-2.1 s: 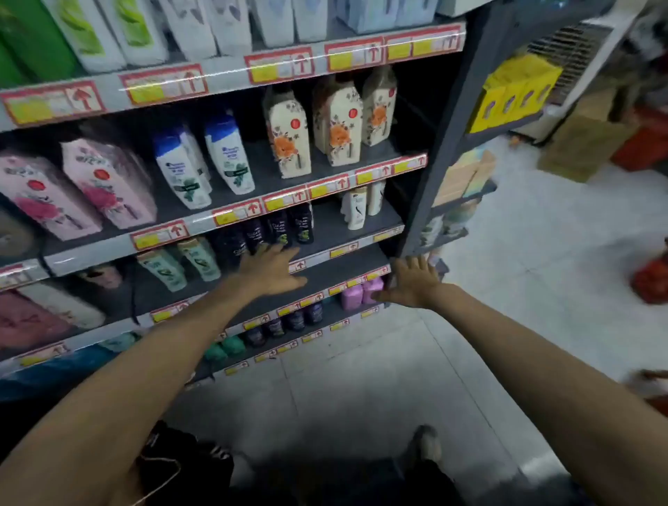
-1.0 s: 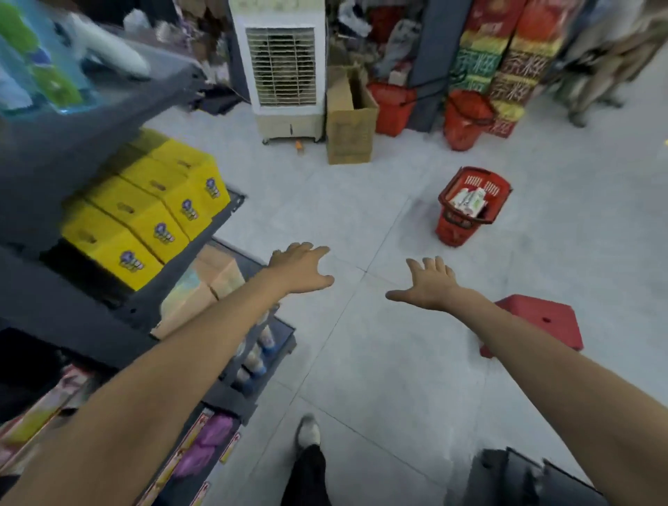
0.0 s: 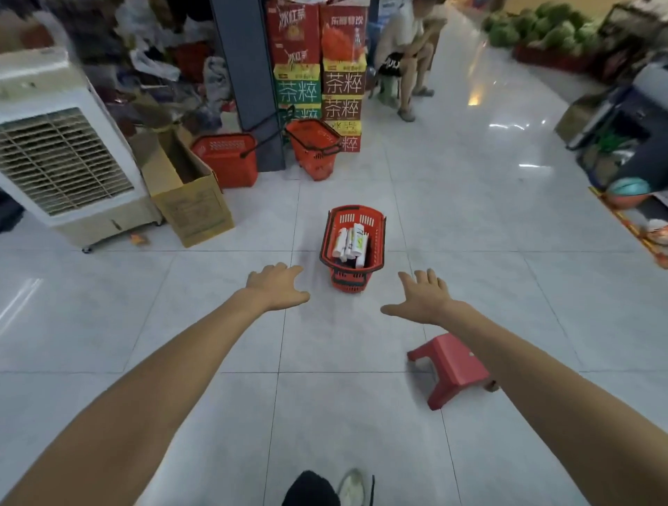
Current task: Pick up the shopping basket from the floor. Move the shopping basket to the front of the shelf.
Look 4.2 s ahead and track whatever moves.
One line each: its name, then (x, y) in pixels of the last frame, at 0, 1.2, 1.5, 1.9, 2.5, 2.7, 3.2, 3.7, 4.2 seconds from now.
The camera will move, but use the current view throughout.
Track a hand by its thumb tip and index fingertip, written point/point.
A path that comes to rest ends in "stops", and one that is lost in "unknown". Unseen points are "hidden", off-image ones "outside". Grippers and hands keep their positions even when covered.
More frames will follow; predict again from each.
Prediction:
left hand: (307, 295)/(301, 267) (339, 161)/(325, 156) (338, 163)/(320, 163) (331, 176)/(313, 178) (337, 174)/(319, 183) (349, 179)/(334, 191) (358, 218)/(348, 230) (349, 263)/(348, 271) (354, 260)/(358, 271)
right hand: (381, 309)/(403, 275) (386, 156)/(391, 144) (382, 150)/(378, 141) (372, 155)/(363, 147) (358, 147)/(346, 144) (363, 152)/(350, 151) (365, 185)/(351, 186) (353, 213)/(347, 206) (354, 211)/(355, 209)

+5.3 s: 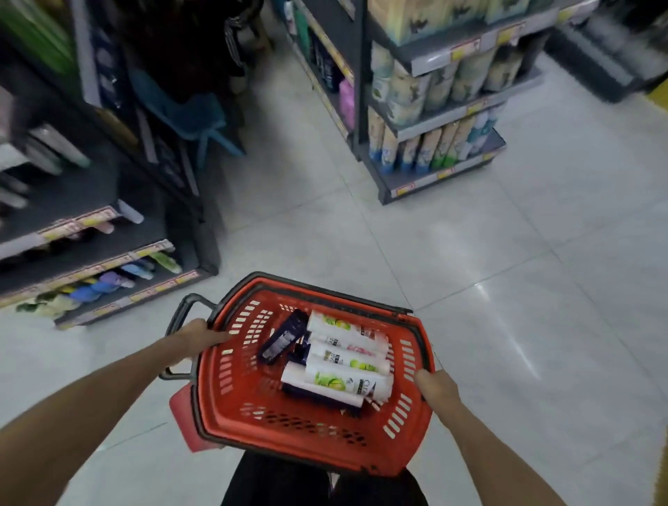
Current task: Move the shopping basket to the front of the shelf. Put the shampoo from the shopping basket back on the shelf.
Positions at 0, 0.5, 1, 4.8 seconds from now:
red shopping basket: (313, 373) (278, 288) (249, 200) (278, 84)
white and green Clear shampoo bottle: (348, 382) (314, 294) (278, 205) (278, 94)
white and green Clear shampoo bottle: (350, 361) (304, 273) (268, 187) (284, 90)
white and green Clear shampoo bottle: (348, 331) (296, 252) (261, 171) (296, 88)
left hand: (233, 338)/(221, 343) (185, 264)/(182, 277) (164, 172)/(160, 188) (265, 51)/(274, 49)
right hand: (417, 376)/(414, 388) (353, 242)/(354, 250) (309, 144)/(311, 151) (267, 70)/(281, 75)

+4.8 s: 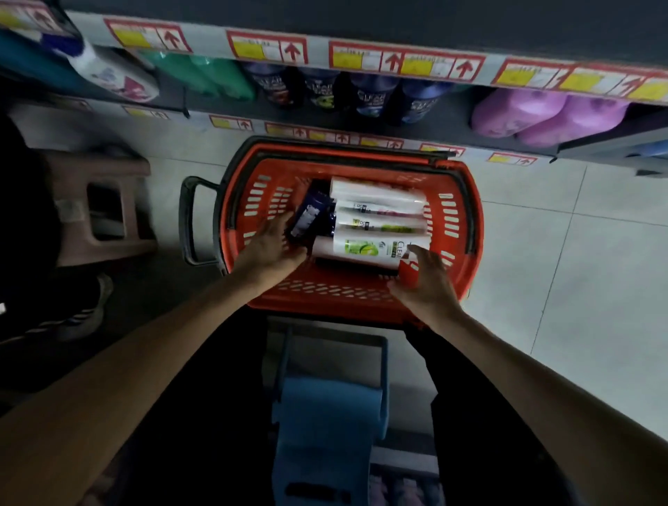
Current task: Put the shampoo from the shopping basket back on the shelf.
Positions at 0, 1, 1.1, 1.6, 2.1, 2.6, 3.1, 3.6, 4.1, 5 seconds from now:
white and green Clear shampoo bottle: (379, 248) (379, 248) (379, 248) (379, 248) (370, 248) (351, 233) (359, 231) (351, 216) (299, 201) (192, 161)
left hand: (308, 250)/(291, 211) (322, 259)/(334, 225) (328, 259)/(336, 224) (321, 270)/(327, 237) (339, 246)/(345, 222) (344, 235)/(347, 216) (338, 217)/(359, 212) (348, 246)/(351, 211) (310, 228)/(277, 189) (189, 172)/(219, 151)
right hand: (389, 282)/(408, 245) (376, 260)/(366, 227) (378, 262)/(374, 224) (399, 278)/(406, 238) (408, 263)/(407, 229) (365, 249)/(369, 217) (364, 239)/(389, 176) (385, 209)/(396, 158) (340, 243)/(323, 193) (204, 224)/(209, 197)

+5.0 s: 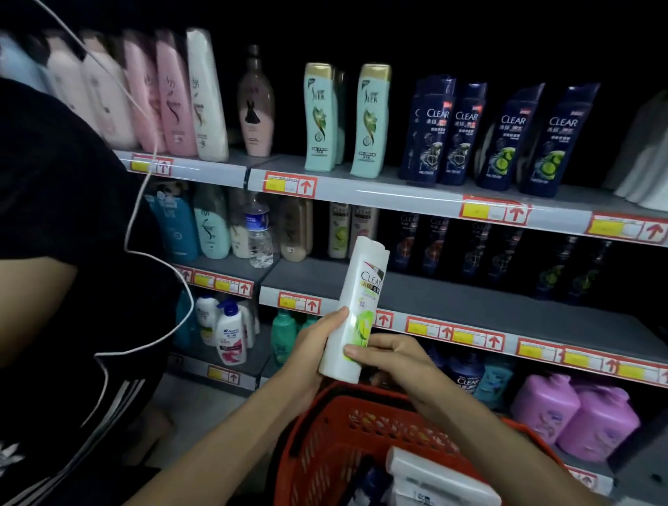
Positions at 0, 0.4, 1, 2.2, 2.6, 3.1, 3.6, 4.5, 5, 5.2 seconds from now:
white and green Clear shampoo bottle: (355, 309) (342, 282) (332, 239) (333, 233) stops
white and green Clear shampoo bottle: outside outside outside outside outside outside outside outside (440, 505) (455, 482)
left hand: (351, 313)/(361, 319) (334, 304)/(336, 285) (327, 261)/(320, 241) (328, 271)/(319, 248) (353, 280)/(338, 248) (394, 386)/(383, 334) outside/(407, 468) outside (419, 480)/(408, 447) (415, 449)/(406, 445)
right hand: (346, 350)/(345, 345) (329, 316)/(332, 310) (324, 263)/(331, 250) (344, 281)/(349, 260) (345, 304)/(367, 262) (423, 413)/(426, 333) outside/(440, 490) outside/(441, 496) outside/(444, 478) outside/(457, 477)

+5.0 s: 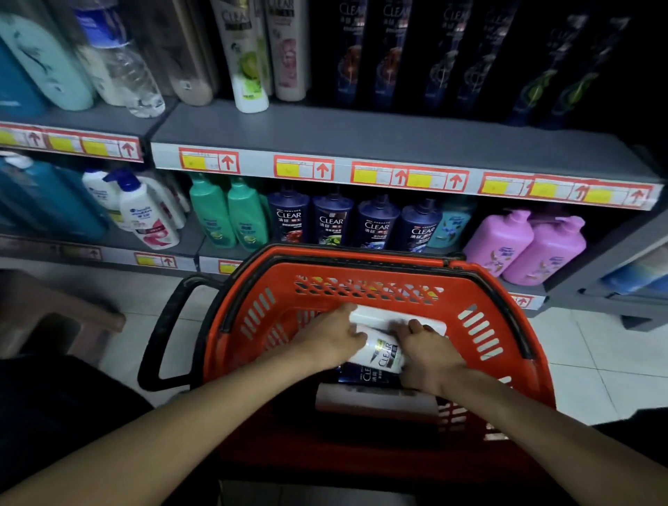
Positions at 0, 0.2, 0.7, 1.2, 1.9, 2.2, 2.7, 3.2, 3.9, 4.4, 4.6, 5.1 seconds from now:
white and green Clear shampoo bottle: (384, 353) (398, 333) (382, 258) (396, 224) (308, 159) (257, 147) (210, 146) (212, 106) (208, 49) (219, 49) (222, 51) (224, 63)
left hand: (366, 332)/(357, 303) (361, 306)/(354, 302) (363, 251)/(386, 267) (387, 282)/(357, 243) (328, 175)/(328, 189) (273, 165)/(286, 178) (212, 163)/(240, 172) (214, 148)/(219, 144) (206, 71)/(202, 54) (229, 95)/(214, 67) (238, 122)/(226, 92) (243, 162)/(225, 110)
right hand: (408, 375)/(394, 323) (391, 355)/(405, 322) (377, 261)/(385, 241) (410, 268)/(387, 238) (320, 232)/(323, 227) (266, 218)/(278, 203) (202, 183)/(212, 197) (216, 175)/(222, 162) (208, 96)/(221, 78) (231, 111)/(240, 92) (231, 126)/(247, 111) (259, 166)/(285, 108)

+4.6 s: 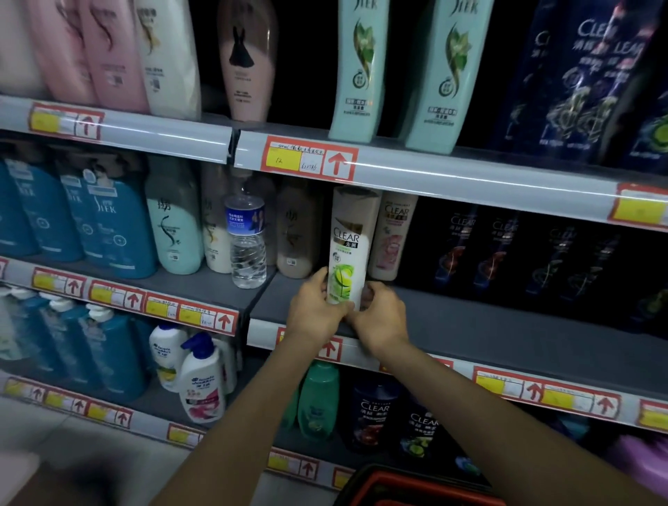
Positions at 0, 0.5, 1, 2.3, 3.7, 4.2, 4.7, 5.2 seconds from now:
white and green Clear shampoo bottle: outside outside outside outside outside (546, 485) (492, 418) (411, 353)
left hand: (349, 309)/(338, 277) (376, 373)/(353, 306) outside outside outside outside outside/(519, 469) (431, 399)/(435, 400)
right hand: (340, 311)/(354, 295) (398, 383)/(416, 311) outside outside outside outside outside/(549, 499) (452, 483)/(434, 431)

